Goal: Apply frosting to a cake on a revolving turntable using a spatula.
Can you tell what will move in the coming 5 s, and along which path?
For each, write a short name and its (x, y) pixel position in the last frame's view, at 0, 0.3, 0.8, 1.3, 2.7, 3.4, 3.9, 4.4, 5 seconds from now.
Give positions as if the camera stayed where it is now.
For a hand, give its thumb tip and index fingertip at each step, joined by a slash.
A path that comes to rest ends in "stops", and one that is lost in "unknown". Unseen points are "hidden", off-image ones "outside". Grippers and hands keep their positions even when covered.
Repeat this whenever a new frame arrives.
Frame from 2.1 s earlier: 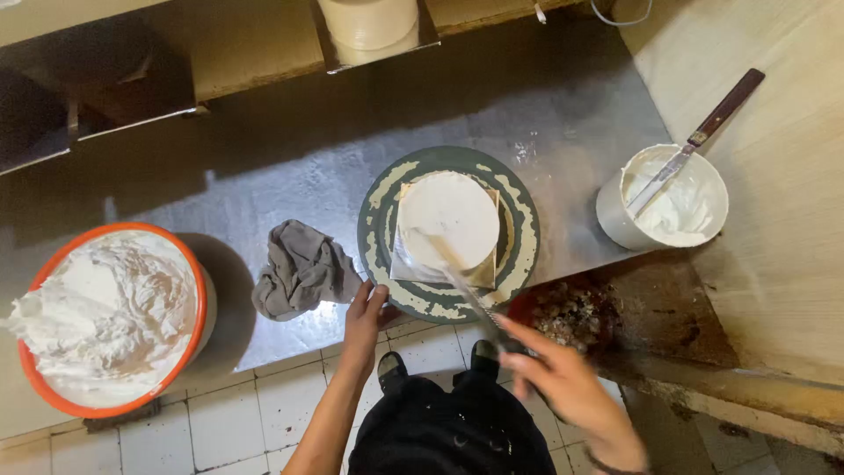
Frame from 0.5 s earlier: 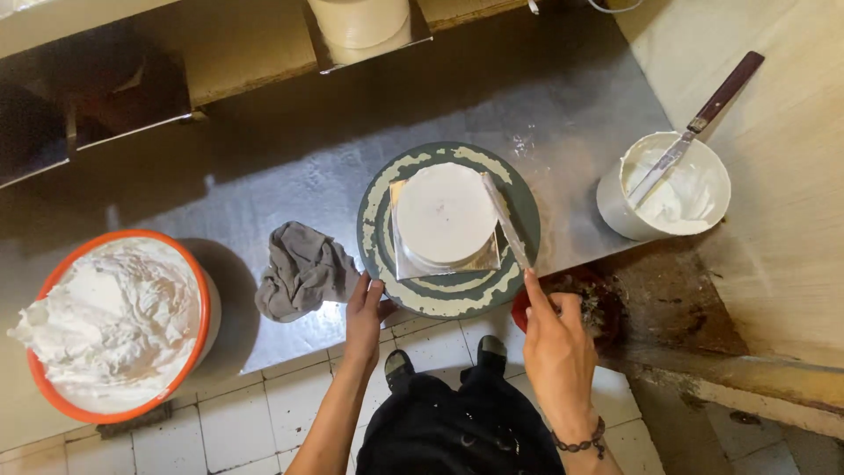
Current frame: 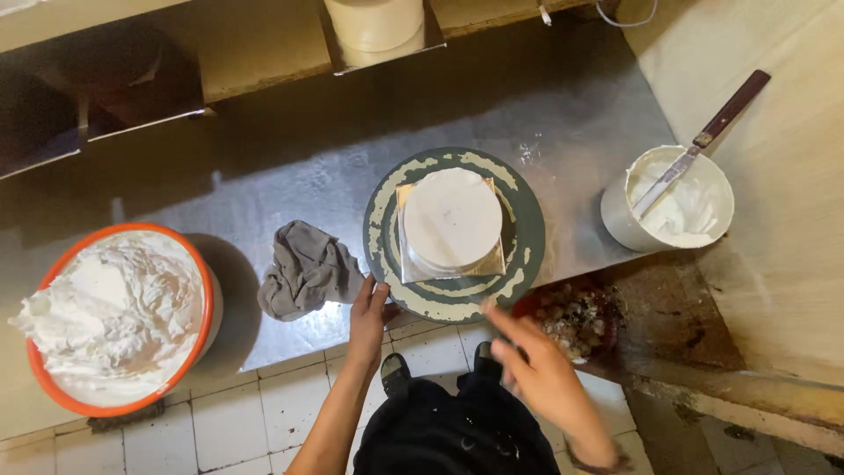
white frosted cake on square board: (451, 222) (458, 222) (432, 224) (454, 224) (461, 217) (438, 217) (431, 221) (455, 230) (457, 222)
green cake turntable: (454, 235) (458, 237) (432, 239) (454, 240) (457, 233) (437, 232) (429, 237) (453, 248) (451, 236)
black-handled long icing knife: (483, 303) (681, 308) (659, 272) (639, 320) (479, 302) (671, 260) (667, 331) (623, 329) (534, 252)
left hand: (382, 285)/(378, 269) (378, 294)/(380, 279) (368, 298)/(386, 292) (372, 274)/(378, 269) (391, 282)/(392, 265) (367, 289)/(383, 288) (379, 303)/(388, 301) (372, 287)/(382, 281) (389, 284)/(385, 266)
right hand: (494, 349)/(486, 307) (653, 334)/(652, 312) (641, 329)/(662, 289) (642, 396)/(653, 354) (500, 339)/(496, 295) (651, 304)/(675, 271) (662, 386)/(677, 351) (621, 387)/(626, 358) (547, 318)/(550, 279)

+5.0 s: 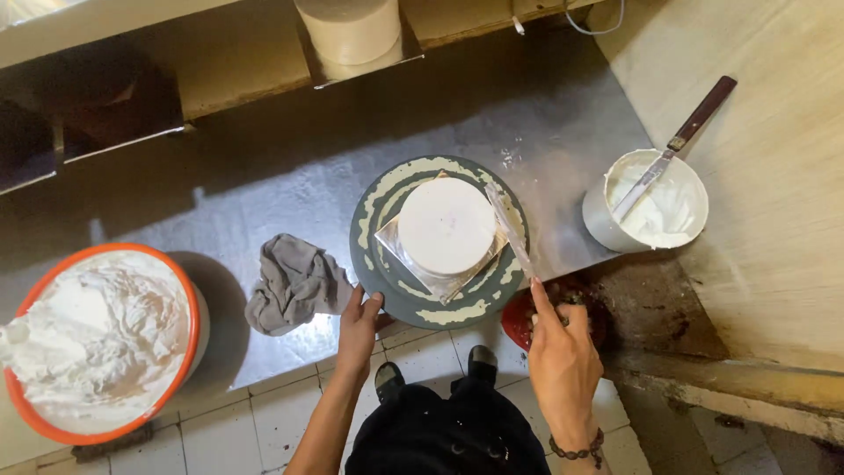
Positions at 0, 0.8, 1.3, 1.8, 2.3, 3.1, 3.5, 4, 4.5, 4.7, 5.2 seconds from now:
black-handled long icing knife: (522, 257) (468, 313) (615, 272) (605, 330) (526, 261) (478, 265) (645, 297) (653, 278) (554, 225) (558, 212) (558, 212)
grey cloth: (297, 284) (297, 284) (297, 284) (297, 284) (297, 284) (297, 284) (297, 284) (306, 287) (405, 345) (448, 375) (510, 371)
left hand: (377, 293)/(373, 274) (378, 295)/(374, 277) (366, 305)/(375, 296) (360, 283)/(352, 271) (372, 284)/(365, 265) (385, 294)/(380, 276) (351, 318)/(353, 303) (333, 313)/(313, 289) (431, 380)/(427, 375) (454, 392)/(453, 391) (428, 336)/(428, 329)
right hand: (537, 323)/(538, 284) (502, 357)/(494, 316) (604, 310)/(620, 282) (604, 395)/(609, 359) (537, 328)/(540, 291) (495, 332)/(495, 293) (629, 327)/(622, 306) (636, 339)/(655, 302) (559, 272)/(564, 245) (554, 306)/(553, 289) (547, 362)/(539, 356)

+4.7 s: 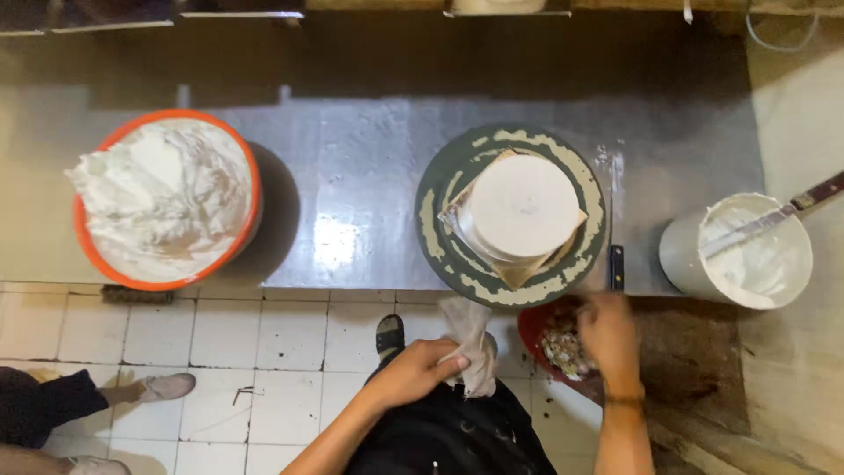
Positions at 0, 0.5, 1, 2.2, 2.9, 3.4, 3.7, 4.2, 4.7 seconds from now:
white frosted cake on square board: (518, 210) (518, 210) (531, 203) (515, 192) (509, 188) (505, 191) (504, 194) (502, 202) (494, 212)
green cake turntable: (512, 218) (512, 218) (520, 212) (502, 205) (505, 203) (504, 205) (505, 206) (507, 212) (493, 201)
grey cloth: (470, 346) (529, 361) (548, 325) (573, 317) (543, 309) (559, 313) (538, 315) (562, 325) (446, 325)
left hand: (464, 364)/(462, 363) (450, 303)/(450, 297) (440, 250)/(434, 236) (450, 261)/(472, 268) (476, 283)/(477, 279) (447, 256)/(441, 252) (468, 275)/(465, 266) (440, 254)/(442, 248) (424, 297)/(454, 309)
right hand: (586, 312)/(589, 295) (567, 364)/(560, 356) (570, 260)/(577, 248) (518, 287)/(529, 251) (484, 290)/(496, 247) (506, 287)/(519, 244) (481, 296)/(493, 256) (508, 298)/(523, 262) (452, 306)/(454, 271)

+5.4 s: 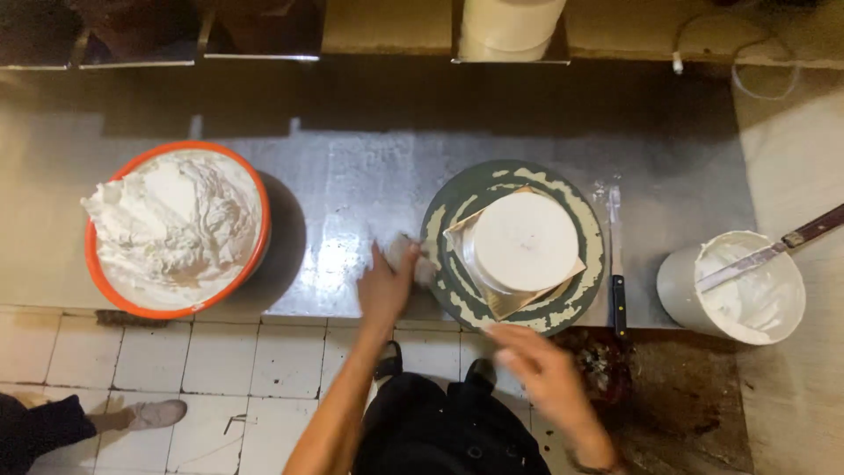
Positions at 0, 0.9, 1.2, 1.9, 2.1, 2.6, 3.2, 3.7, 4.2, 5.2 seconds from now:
white frosted cake on square board: (522, 245) (493, 311) (501, 312) (391, 5) outside outside stops
wooden-handled metal spatula: (782, 244) (782, 244) (782, 244) (782, 244) (782, 244) (782, 244) (782, 244) (782, 244) (410, 285) (194, 242)
small white frosting tub: (736, 288) (736, 288) (736, 288) (736, 288) (736, 288) (736, 288) (736, 288) (771, 221) (305, 347) (17, 336)
grey cloth: (406, 260) (385, 214) stops
left hand: (415, 253)/(393, 249) (419, 319)/(429, 306) (434, 329)/(433, 305) (338, 63)/(344, 49) (352, 47)/(355, 38) (377, 112)/(387, 107) (626, 250)/(632, 244) (691, 232)/(678, 218) (336, 312)/(357, 285) outside/(29, 352)
right hand: (504, 354)/(495, 329) (537, 339)/(542, 324) unknown

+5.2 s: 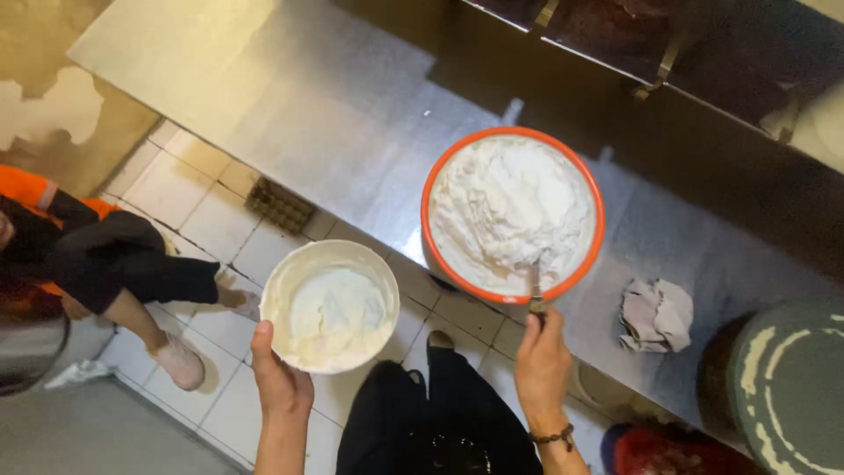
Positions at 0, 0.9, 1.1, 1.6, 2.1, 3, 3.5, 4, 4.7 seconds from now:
wooden-handled metal spatula: (535, 301) (487, 316) (499, 323) (432, 218) (590, 304) (524, 283) (512, 287) (537, 325) (525, 313)
small white frosting tub: (330, 306) (355, 209) (367, 209) (392, 210) (331, 218) (323, 212) (339, 209) stops
left hand: (262, 323)/(285, 298) (285, 174)/(313, 165) (299, 173)/(319, 164) (303, 170)/(331, 166) (257, 188)/(296, 181) (253, 181)/(290, 175) (269, 177)/(307, 173) stops
right hand: (532, 317)/(543, 305) (481, 334)/(477, 330) (493, 338)/(490, 338) (447, 257)/(458, 243) (569, 338)/(589, 328) (520, 298)/(520, 305) (511, 301)/(509, 307) (535, 334)/(540, 347) (518, 328)/(523, 336)

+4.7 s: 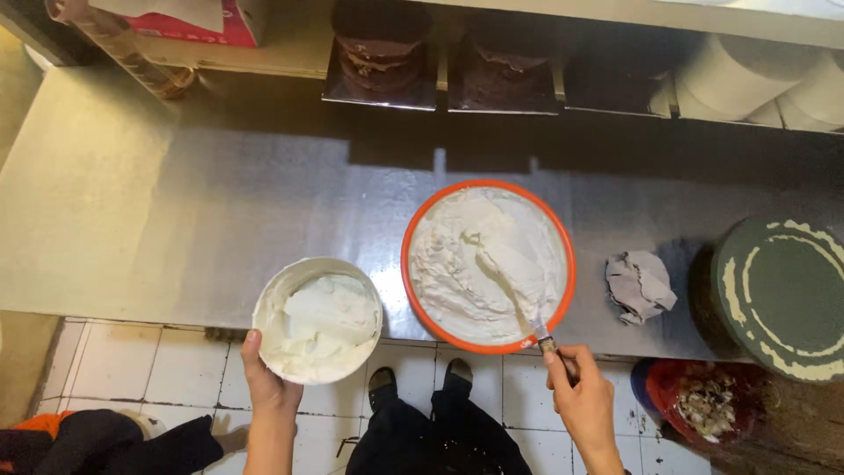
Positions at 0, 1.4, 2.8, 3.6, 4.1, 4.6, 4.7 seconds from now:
wooden-handled metal spatula: (543, 338) (506, 325) (387, 310) (547, 196) (540, 276) (570, 305) (577, 296)
small white frosting tub: (318, 321) (328, 309) (353, 290) (312, 335) (303, 327) (308, 318) (306, 321)
left hand: (253, 332)/(280, 302) (265, 326)/(292, 297) (288, 288)/(322, 272) (249, 360)/(271, 326) (238, 351)/(262, 318) (239, 338)/(268, 302) (239, 343)/(265, 309)
right hand: (548, 356)/(553, 360) (509, 346)/(518, 337) (427, 346)/(402, 317) (562, 200)/(556, 187) (554, 279)/(552, 274) (578, 315)/(588, 303) (594, 308)/(601, 296)

